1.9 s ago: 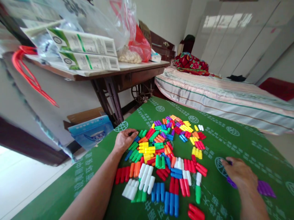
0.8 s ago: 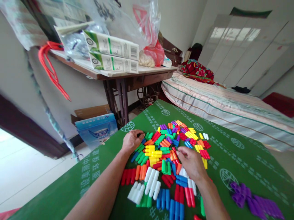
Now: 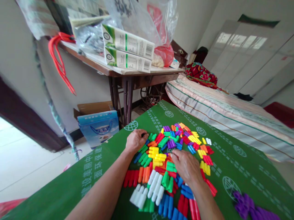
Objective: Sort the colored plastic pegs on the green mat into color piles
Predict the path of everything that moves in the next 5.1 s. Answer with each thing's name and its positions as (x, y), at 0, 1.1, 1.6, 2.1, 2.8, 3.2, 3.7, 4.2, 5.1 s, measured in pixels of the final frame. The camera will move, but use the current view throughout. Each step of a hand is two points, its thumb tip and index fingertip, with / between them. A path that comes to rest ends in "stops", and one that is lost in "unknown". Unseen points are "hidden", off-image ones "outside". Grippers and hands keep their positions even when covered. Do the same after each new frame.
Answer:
purple peg block: (171, 145) (216, 157) (246, 184) hidden hidden hidden hidden hidden hidden
purple peg block: hidden hidden hidden hidden hidden (173, 148) (239, 175) hidden hidden
right hand: (173, 153)/(172, 155) (219, 157)/(219, 161) (248, 181)/(253, 189) (243, 178)/(250, 189) (169, 153)/(167, 152) (175, 149)/(173, 151) (239, 177)/(238, 179) (241, 182)/(243, 187) (183, 143)/(185, 149)

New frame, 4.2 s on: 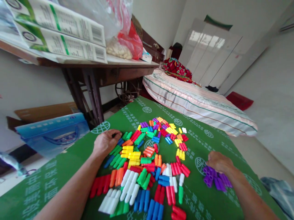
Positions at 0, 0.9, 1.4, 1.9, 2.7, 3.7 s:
purple peg block: hidden (162, 133) (214, 159) (215, 165) hidden hidden
purple peg block: hidden hidden hidden hidden (167, 137) (190, 141)
right hand: (208, 162)/(210, 165) (161, 139)/(162, 144) (214, 159)/(217, 167) (213, 165)/(217, 174) (170, 138)/(169, 139) (189, 143)/(190, 142)

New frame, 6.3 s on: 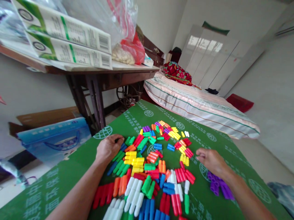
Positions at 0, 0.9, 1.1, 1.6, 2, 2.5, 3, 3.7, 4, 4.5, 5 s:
purple peg block: (158, 124) (158, 124) (158, 124) (158, 124) (157, 121) hidden hidden (220, 157) (225, 175) stops

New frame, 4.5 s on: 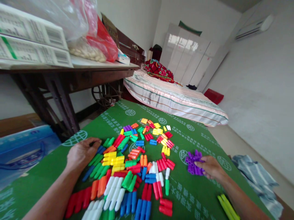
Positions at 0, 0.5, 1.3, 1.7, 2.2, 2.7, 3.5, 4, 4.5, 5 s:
purple three-peg block: (128, 128) (128, 128) (128, 128) (123, 131) (159, 139) (196, 147) (206, 163) hidden hidden hidden
white two-peg block: (169, 128) (169, 128) (169, 128) (169, 128) (169, 128) (169, 128) (169, 128) (169, 128) (163, 131) (160, 135)
yellow three-peg block: (166, 150) (166, 150) (166, 150) (166, 150) (166, 150) (166, 150) (166, 150) (166, 150) (166, 150) (150, 155)
right hand: (196, 162)/(198, 167) (196, 161)/(197, 165) (161, 145)/(162, 149) (124, 132)/(122, 132) (123, 132)/(122, 130) (200, 145)/(195, 140) (209, 160)/(207, 160) (179, 144)/(180, 139) (160, 132)/(161, 130) (149, 144)/(150, 139)

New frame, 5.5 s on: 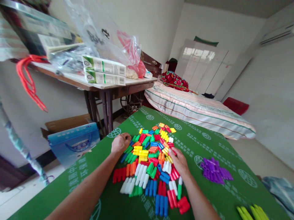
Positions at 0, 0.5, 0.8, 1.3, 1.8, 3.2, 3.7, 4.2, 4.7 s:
yellow three-peg block: (169, 158) (170, 160) (170, 160) (170, 160) (170, 160) (172, 170) stops
left hand: (130, 138)/(130, 140) (130, 138)/(130, 140) (130, 138)/(130, 139) (131, 138)/(130, 139) (132, 139)/(131, 141) (137, 143)/(136, 145) (142, 145)/(140, 148) (143, 151)/(141, 151) (143, 153)/(139, 152)
right hand: (170, 151)/(170, 148) (179, 157)/(176, 155) (179, 157)/(175, 156) (179, 156)/(176, 156) (173, 158)/(172, 153) (175, 159)/(175, 157) stops

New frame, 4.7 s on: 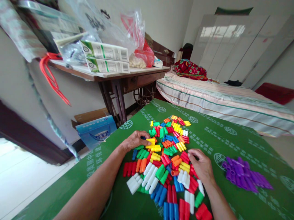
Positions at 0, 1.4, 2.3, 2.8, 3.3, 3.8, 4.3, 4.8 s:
bunch of yellow peg blocks: (153, 145) (190, 153) (189, 155) (189, 155) (189, 153) (189, 153) (187, 153) (186, 153)
left hand: (152, 145)/(149, 143) (181, 146)/(176, 144) (162, 145)/(161, 145) (160, 147)/(161, 145) (156, 145)/(157, 140) (142, 137)/(140, 134) (143, 138)/(141, 137) (144, 140)/(144, 140)
right hand: (189, 154)/(187, 153) (175, 159)/(176, 150) (179, 155)/(177, 149) (182, 153)/(179, 154) (182, 154)/(180, 152) (181, 153)/(180, 148) stops

